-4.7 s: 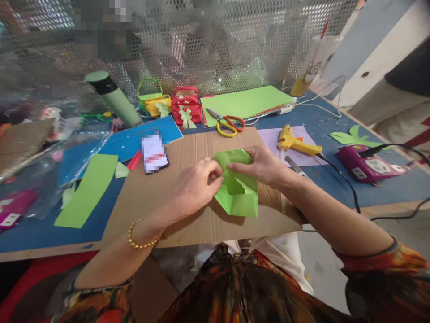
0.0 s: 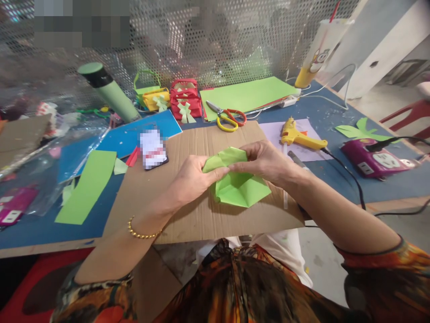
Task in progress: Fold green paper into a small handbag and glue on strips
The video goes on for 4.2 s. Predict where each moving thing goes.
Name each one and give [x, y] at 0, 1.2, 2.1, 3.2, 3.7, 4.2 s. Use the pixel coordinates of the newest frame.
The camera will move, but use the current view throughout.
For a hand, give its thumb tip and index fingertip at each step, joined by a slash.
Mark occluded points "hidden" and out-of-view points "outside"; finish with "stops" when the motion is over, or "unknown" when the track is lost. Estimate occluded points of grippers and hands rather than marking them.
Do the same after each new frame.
folded green paper handbag: [236, 178] [232, 176] [237, 184] [214, 157] [207, 156] [208, 167]
left hand: [232, 170]/[219, 180] [225, 168]/[212, 177] [233, 177]/[226, 183] [204, 146]/[198, 160] [203, 150]/[201, 154] [204, 157]/[196, 164]
right hand: [223, 172]/[231, 170] [225, 172]/[230, 167] [222, 182]/[232, 181] [232, 176]/[229, 165] [232, 169]/[219, 165] [225, 182]/[214, 179]

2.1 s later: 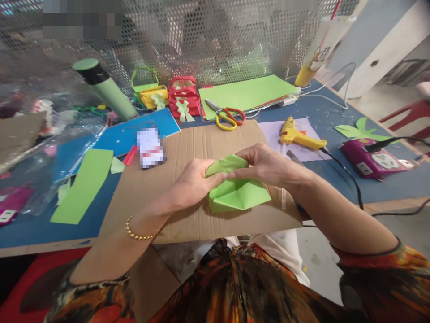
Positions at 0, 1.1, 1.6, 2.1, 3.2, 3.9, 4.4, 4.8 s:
folded green paper handbag: [235, 184] [212, 156] [205, 155] [206, 167] [208, 168] [210, 167] [211, 165] [210, 164]
left hand: [231, 177]/[224, 182] [202, 146]/[196, 159] [201, 149]/[199, 153] [202, 156]/[194, 164] [207, 161]/[197, 167] [211, 160]/[203, 169] [207, 159]/[200, 167] [205, 157]/[196, 165]
right hand: [220, 182]/[231, 181] [230, 176]/[226, 165] [230, 168]/[217, 165] [223, 182]/[212, 179] [220, 183]/[230, 187] [219, 169]/[216, 167] [229, 164]/[226, 165] [227, 167]/[227, 171]

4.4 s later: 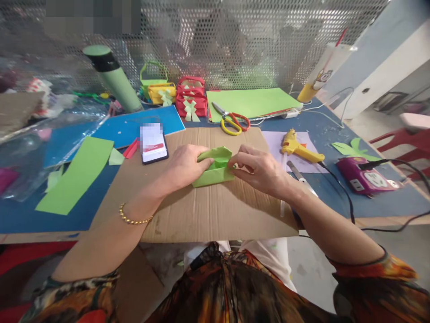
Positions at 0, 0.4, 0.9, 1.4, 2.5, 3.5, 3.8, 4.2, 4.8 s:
right hand: [232, 168]/[229, 168] [229, 170]/[229, 174] [241, 153]/[237, 158] [227, 176]/[219, 173] [229, 182]/[222, 179] [219, 173]/[227, 179] [219, 178]/[228, 184] [218, 178]/[225, 178] [215, 180]/[227, 189]

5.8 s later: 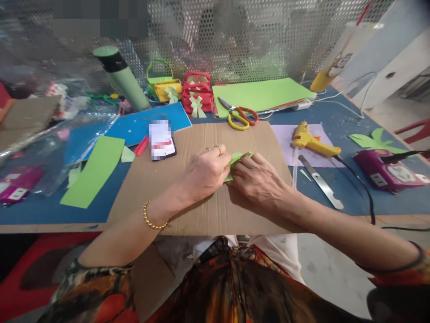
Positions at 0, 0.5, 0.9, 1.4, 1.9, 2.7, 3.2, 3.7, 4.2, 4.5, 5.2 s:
folded green paper handbag: [234, 164] [229, 162] [226, 159] [225, 157] [225, 157] [222, 161] [221, 166] [223, 167] [227, 170] [231, 164] [237, 153]
left hand: [226, 161]/[224, 168] [221, 157]/[213, 166] [218, 152]/[207, 161] [217, 148]/[214, 161] [217, 147]/[210, 161] [219, 156]/[209, 163] [225, 162]/[212, 167] [225, 166]/[213, 170] [233, 169]/[221, 171] [237, 149]/[229, 161] [237, 162]/[233, 153]
right hand: [236, 179]/[236, 186] [235, 184]/[235, 186] [233, 178]/[234, 183] [230, 177]/[231, 183] [262, 144]/[253, 148] [233, 164]/[232, 166] [230, 164]/[235, 166] [231, 168]/[229, 147] [229, 174]/[229, 170] [231, 168]/[234, 162] [239, 157]/[240, 153]

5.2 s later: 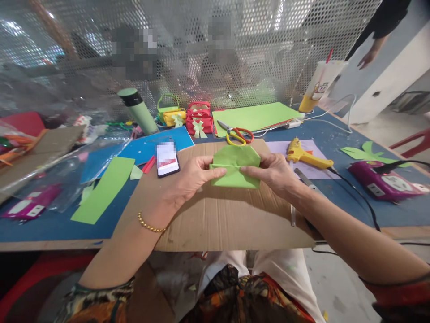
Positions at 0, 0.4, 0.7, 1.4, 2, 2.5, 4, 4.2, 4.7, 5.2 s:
folded green paper handbag: [235, 168] [234, 170] [234, 171] [234, 178] [231, 174] [232, 179] [236, 174] stops
left hand: [235, 176]/[231, 168] [235, 175]/[231, 171] [237, 177]/[233, 170] [239, 181]/[233, 176] [238, 177]/[231, 171] [240, 182]/[234, 173] [238, 180]/[231, 177] [237, 174]/[229, 173] [237, 174]/[228, 174] [231, 164]/[230, 169]
right hand: [237, 171]/[238, 168] [234, 174]/[238, 172] [234, 177]/[238, 173] [229, 177]/[233, 174] [235, 169]/[236, 175] [231, 181]/[235, 181] [236, 177]/[237, 173] [236, 176]/[236, 173] [241, 159]/[246, 163] [241, 159]/[247, 164]

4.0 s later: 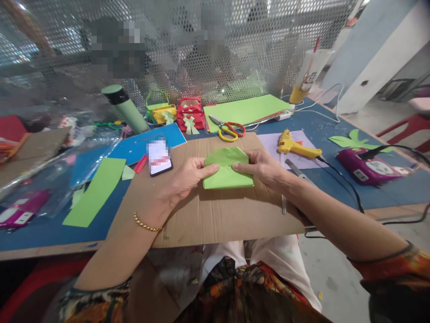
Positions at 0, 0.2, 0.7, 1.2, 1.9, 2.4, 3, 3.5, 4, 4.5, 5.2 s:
left hand: [229, 173]/[224, 172] [228, 168]/[221, 168] [228, 168]/[221, 169] [222, 159]/[222, 164] [217, 155]/[218, 163] [219, 154]/[218, 157] [211, 155]/[214, 156] [212, 156]/[209, 156] [211, 155]/[208, 160] [211, 157]/[209, 157] [211, 159]/[209, 155]
right hand: [228, 172]/[229, 168] [228, 170]/[228, 167] [232, 152]/[238, 157] [232, 153]/[239, 158] [229, 159]/[235, 155] [232, 150]/[238, 154] [234, 151]/[237, 153] [234, 151]/[238, 153] [234, 152]/[238, 154] [234, 152]/[235, 150] [234, 154]/[235, 151]

